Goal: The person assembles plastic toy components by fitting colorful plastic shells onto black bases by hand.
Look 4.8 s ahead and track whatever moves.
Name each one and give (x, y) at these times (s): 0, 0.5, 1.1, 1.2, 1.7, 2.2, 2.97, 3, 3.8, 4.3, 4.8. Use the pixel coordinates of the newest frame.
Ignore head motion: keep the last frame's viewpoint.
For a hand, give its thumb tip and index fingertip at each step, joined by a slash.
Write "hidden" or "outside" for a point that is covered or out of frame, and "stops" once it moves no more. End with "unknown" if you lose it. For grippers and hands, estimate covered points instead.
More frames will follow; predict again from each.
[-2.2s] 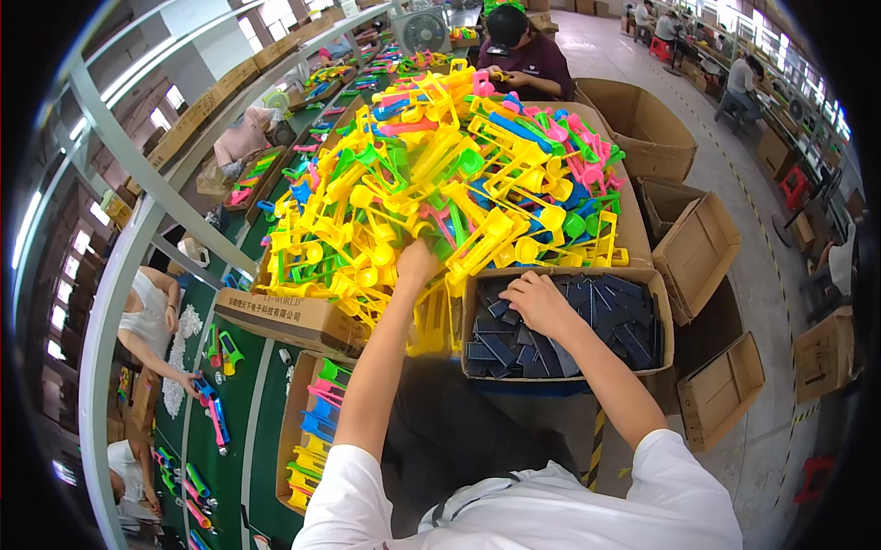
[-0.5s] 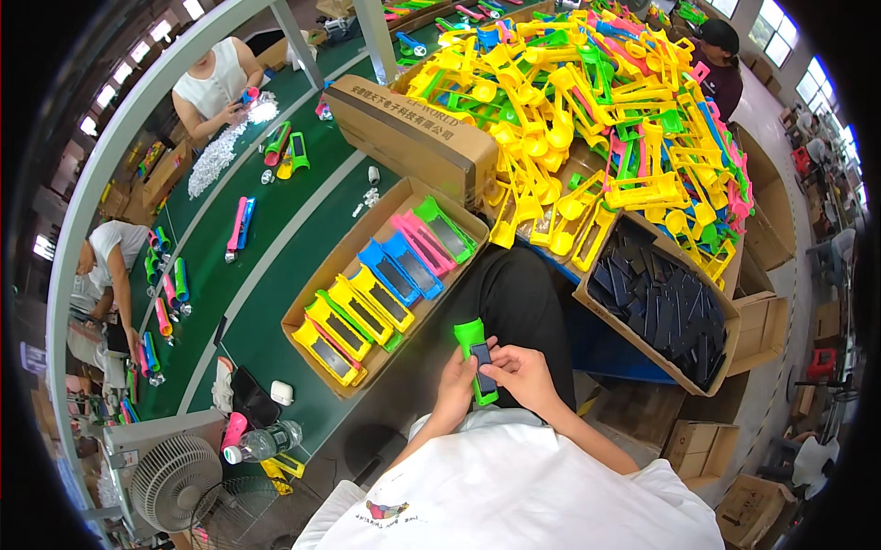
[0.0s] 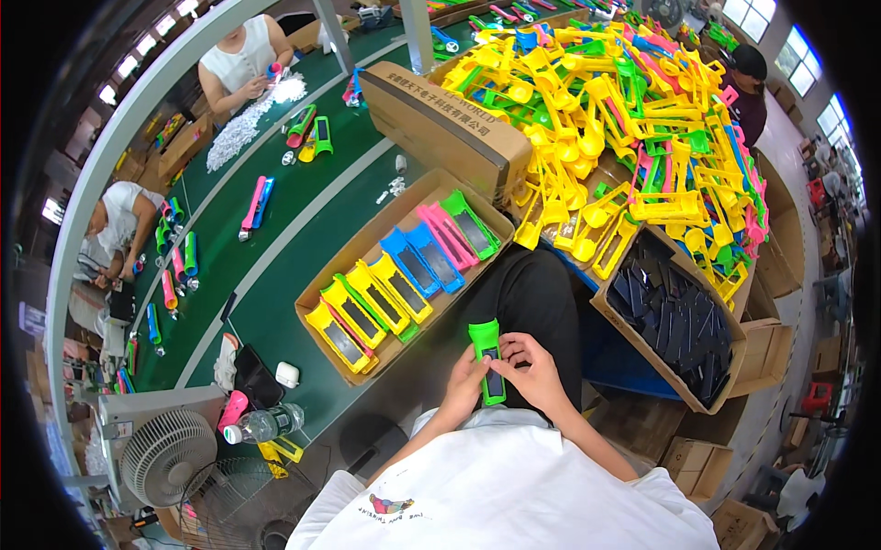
green plastic shell: (489, 360) (496, 364) (498, 362) (497, 360) (498, 356) (488, 353) (377, 272) (374, 272) (390, 270) (394, 278) (394, 278)
black rectangular panel: (493, 373) (489, 373) (491, 372) (490, 371) (494, 365) (487, 361) (380, 279) (377, 280) (389, 281) stops
left hand: (487, 356)/(493, 337) (488, 366)/(495, 351) (490, 365)/(496, 351) (489, 364)/(492, 351) (498, 370)/(491, 348) (494, 369)/(485, 343) (406, 288)/(374, 271) (404, 287)/(371, 269) (409, 274)/(391, 264) (581, 240)/(577, 227) (630, 180)/(615, 178)
right hand: (492, 369)/(499, 348) (492, 369)/(492, 352) (487, 361)/(504, 348) (488, 358)/(504, 348) (493, 353)/(507, 339) (495, 390)/(501, 385) (667, 475)/(640, 431) (722, 496)/(717, 466) unknown

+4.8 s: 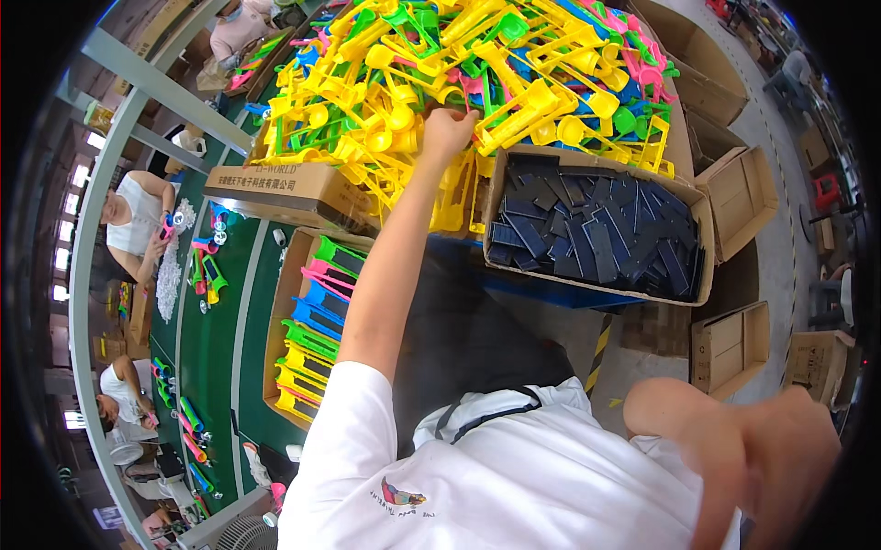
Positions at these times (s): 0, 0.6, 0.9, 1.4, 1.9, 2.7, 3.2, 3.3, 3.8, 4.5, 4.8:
pink plastic shell: hidden (463, 88) (429, 167) (404, 384) (383, 362) (374, 365) (388, 367) (390, 368) (396, 370) (380, 370) (375, 377)
black rectangular panel: hidden hidden hidden (462, 246) (393, 369) (387, 373) (397, 377) (398, 378) (400, 379) (385, 377) (380, 383)
left hand: (472, 113)/(460, 121) (464, 103)/(454, 115) (410, 173)/(435, 174) (430, 382)/(431, 368) (396, 362)/(404, 342) (396, 363)/(397, 341) (403, 365)/(402, 343) (404, 364)/(407, 343) (417, 365)/(424, 346) (413, 371)/(398, 349) (413, 376)/(393, 354)
right hand: (730, 542)/(741, 538) (521, 220)/(520, 196) (521, 214)/(522, 196) (475, 252)/(479, 243) (409, 359)/(413, 351) (404, 365)/(409, 360) (403, 372)/(400, 345) (405, 374)/(403, 347) (401, 372)/(408, 348) (423, 392)/(429, 380) (417, 393)/(427, 383)

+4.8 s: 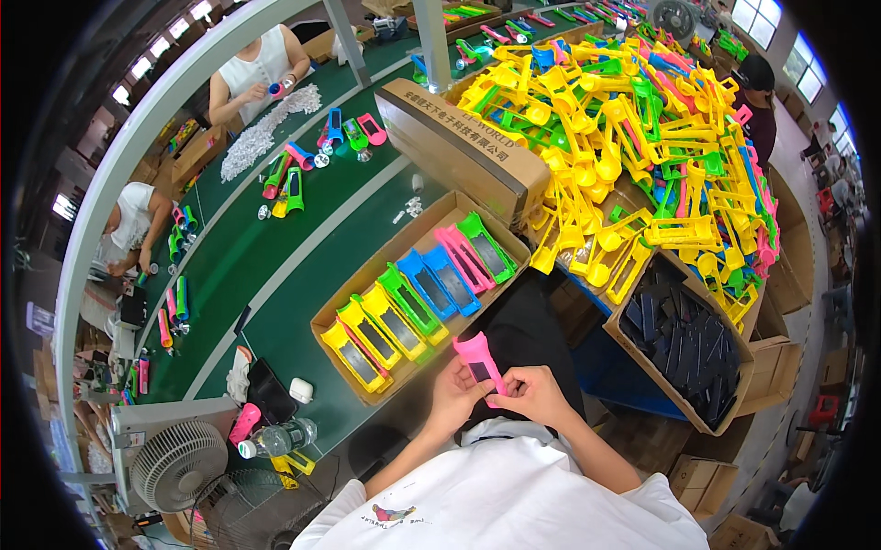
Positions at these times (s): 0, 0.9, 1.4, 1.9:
pink plastic shell: (482, 367) (441, 281) stops
black rectangular panel: (480, 374) (443, 287) stops
left hand: (492, 382)/(482, 353) (497, 384)/(498, 375) (624, 264)/(621, 250) (644, 199)/(652, 185)
right hand: (491, 399)/(503, 394) outside unknown

